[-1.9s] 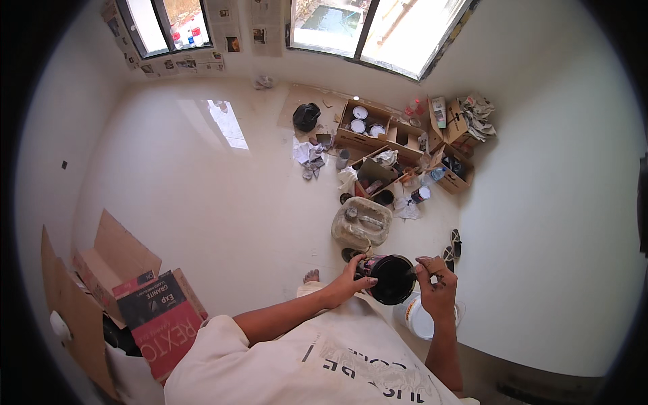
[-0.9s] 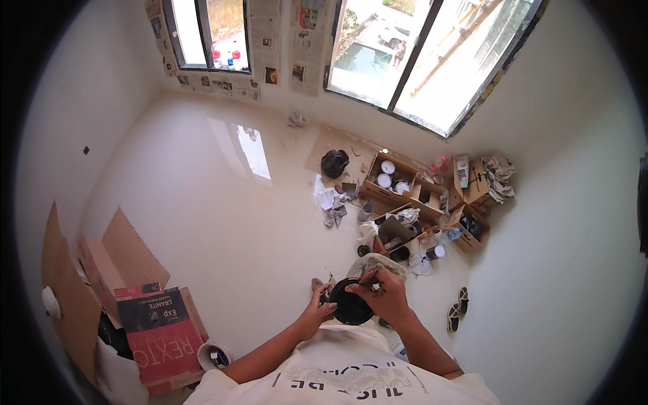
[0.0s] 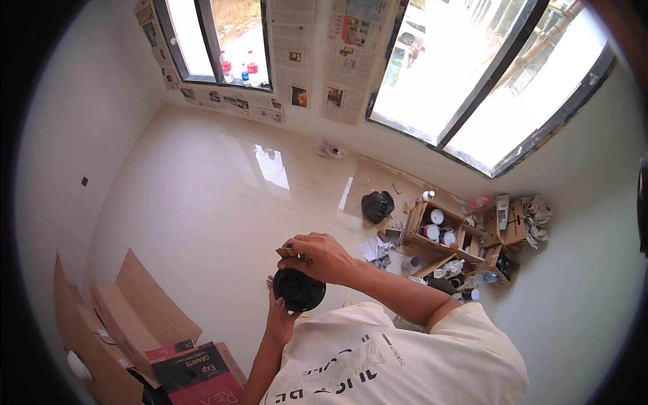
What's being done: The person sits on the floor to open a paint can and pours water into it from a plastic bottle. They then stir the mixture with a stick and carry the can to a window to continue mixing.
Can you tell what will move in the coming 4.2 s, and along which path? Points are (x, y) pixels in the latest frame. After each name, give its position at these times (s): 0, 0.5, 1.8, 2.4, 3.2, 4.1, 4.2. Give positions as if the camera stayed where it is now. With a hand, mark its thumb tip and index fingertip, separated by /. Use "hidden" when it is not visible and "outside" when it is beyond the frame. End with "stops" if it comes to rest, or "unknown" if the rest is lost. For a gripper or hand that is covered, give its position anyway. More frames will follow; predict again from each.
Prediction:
open can of black paint: (299, 288) (208, 210) (147, 100) (147, 78) (156, 68) stops
flat wooden stirring stick: (288, 254) (190, 162) (136, 75) (139, 70) (153, 51) stops
left hand: (279, 297)/(284, 282) (189, 212)/(203, 208) (137, 97)/(148, 102) (143, 76)/(152, 80) (150, 66)/(158, 69) stops
right hand: (283, 267)/(287, 258) (182, 169)/(183, 168) (135, 72)/(137, 73) (141, 71)/(144, 69) (151, 53)/(152, 51) stops

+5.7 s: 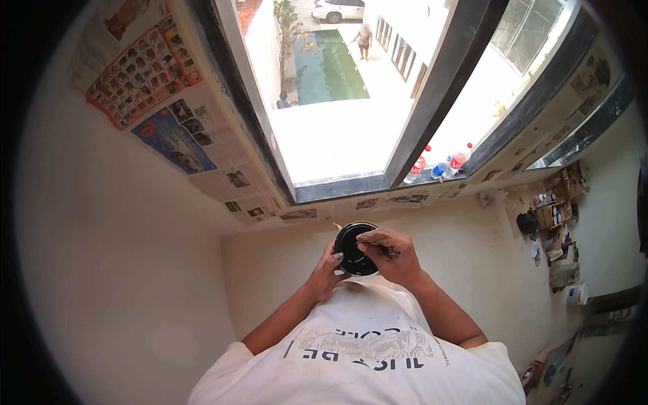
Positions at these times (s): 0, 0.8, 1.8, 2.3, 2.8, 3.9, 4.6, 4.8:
flat wooden stirring stick: (371, 242) (380, 226) (372, 233) (364, 228) (374, 231) (375, 242) (387, 231) (371, 237)
right hand: (363, 246)/(361, 238) (378, 229)/(376, 220) (354, 242)/(368, 235) (357, 229)/(366, 225) (365, 235)/(368, 229) (364, 247)/(362, 240) (375, 237)/(375, 232) (362, 241)/(361, 235)

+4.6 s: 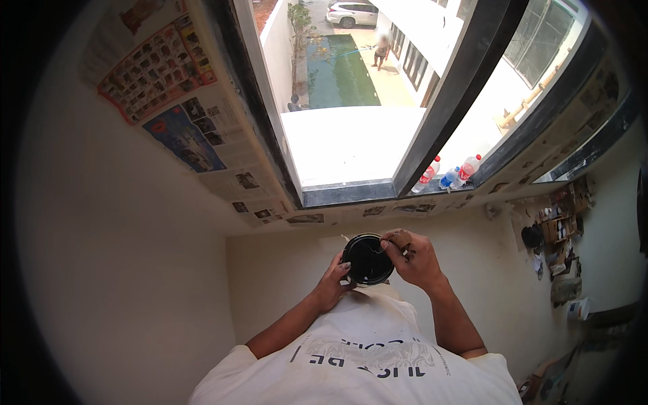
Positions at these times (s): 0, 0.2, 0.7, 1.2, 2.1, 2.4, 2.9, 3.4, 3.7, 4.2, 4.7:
flat wooden stirring stick: (396, 241) (380, 246) (383, 245) (382, 248) (389, 242) (399, 237) (399, 233) (398, 234) (391, 244) (395, 238) (394, 236)
right hand: (384, 246)/(384, 241) (371, 250)/(370, 244) (374, 248)/(373, 243) (371, 252)/(370, 249) (378, 245)/(378, 243) (388, 241)/(388, 238) (387, 238)/(389, 234) (387, 240)/(389, 237) (382, 252)/(382, 248) (385, 247)/(386, 244) (387, 242)/(389, 241)

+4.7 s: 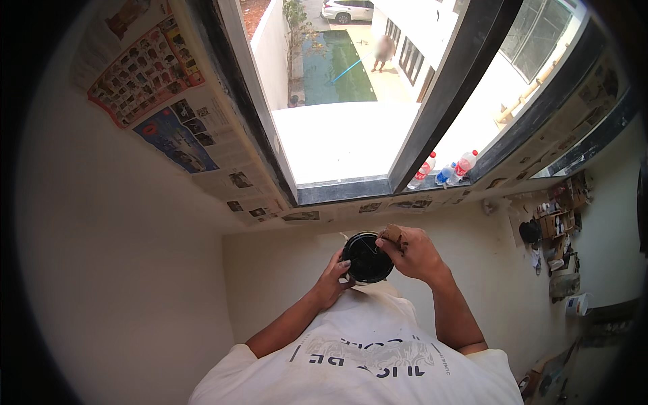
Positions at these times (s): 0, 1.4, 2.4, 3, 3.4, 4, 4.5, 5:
open can of black paint: (367, 258) (418, 276) (542, 337) (566, 343) (575, 349) (590, 348) (598, 347) (605, 337)
flat wooden stirring stick: (388, 236) (456, 274) (562, 345) (581, 348) (586, 356) hidden (599, 355) (605, 344)
left hand: (348, 262)/(351, 249) (413, 274)/(412, 269) (548, 326)/(541, 324) (573, 334)/(565, 334) (581, 341)/(574, 340) (595, 341)/(589, 342) (600, 342)/(595, 343) (607, 332)/(603, 333)
right hand: (380, 242)/(383, 241) (450, 279)/(448, 276) (564, 339)/(558, 342) (583, 344)/(579, 347) (587, 354)/(586, 353) unknown

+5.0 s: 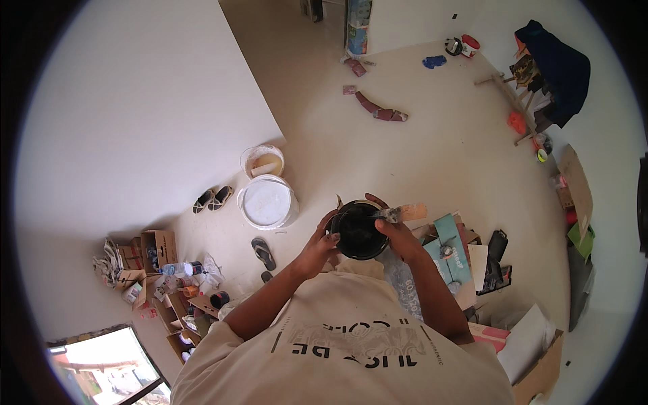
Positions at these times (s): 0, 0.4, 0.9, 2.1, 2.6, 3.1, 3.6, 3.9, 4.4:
open can of black paint: (359, 230) (330, 128) (335, 37) outside outside outside outside outside outside
flat wooden stirring stick: (399, 214) (362, 111) (358, 22) outside outside outside outside outside outside
left hand: (338, 234)/(340, 213) (311, 126)/(317, 126) (314, 40)/(319, 42) outside outside outside outside outside outside
right hand: (375, 222)/(368, 198) (340, 112)/(335, 126) (341, 24)/(339, 34) outside outside outside outside outside outside

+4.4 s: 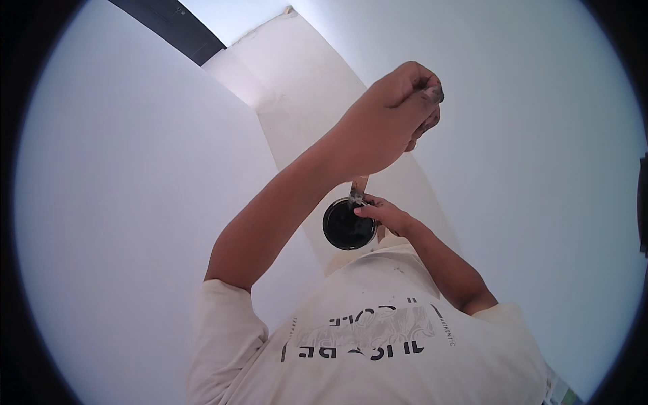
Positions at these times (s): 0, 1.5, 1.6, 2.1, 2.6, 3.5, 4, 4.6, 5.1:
open can of black paint: (350, 224) (321, 242) (320, 246) (320, 237) (315, 252) (201, 371) (210, 361) (213, 339) (181, 313)
flat wooden stirring stick: (357, 190) (332, 209) (332, 211) (327, 199) (302, 213) (162, 347) (184, 339) (191, 315) (164, 285)
left hand: (438, 89)/(436, 102) (316, 199)/(318, 198) (316, 201)/(315, 202) (299, 186)/(308, 196) (254, 191)/(263, 201) (86, 361)/(96, 357) (90, 335)/(101, 339) (166, 336)/(171, 331) (136, 300)/(139, 291)
right hand: (354, 209)/(352, 201) (322, 228)/(324, 219) (322, 231)/(324, 223) (320, 223)/(319, 214) (303, 240)/(302, 232) (176, 364)/(188, 357) (190, 356)/(200, 348) (194, 331)/(204, 325) (167, 304)/(178, 300)

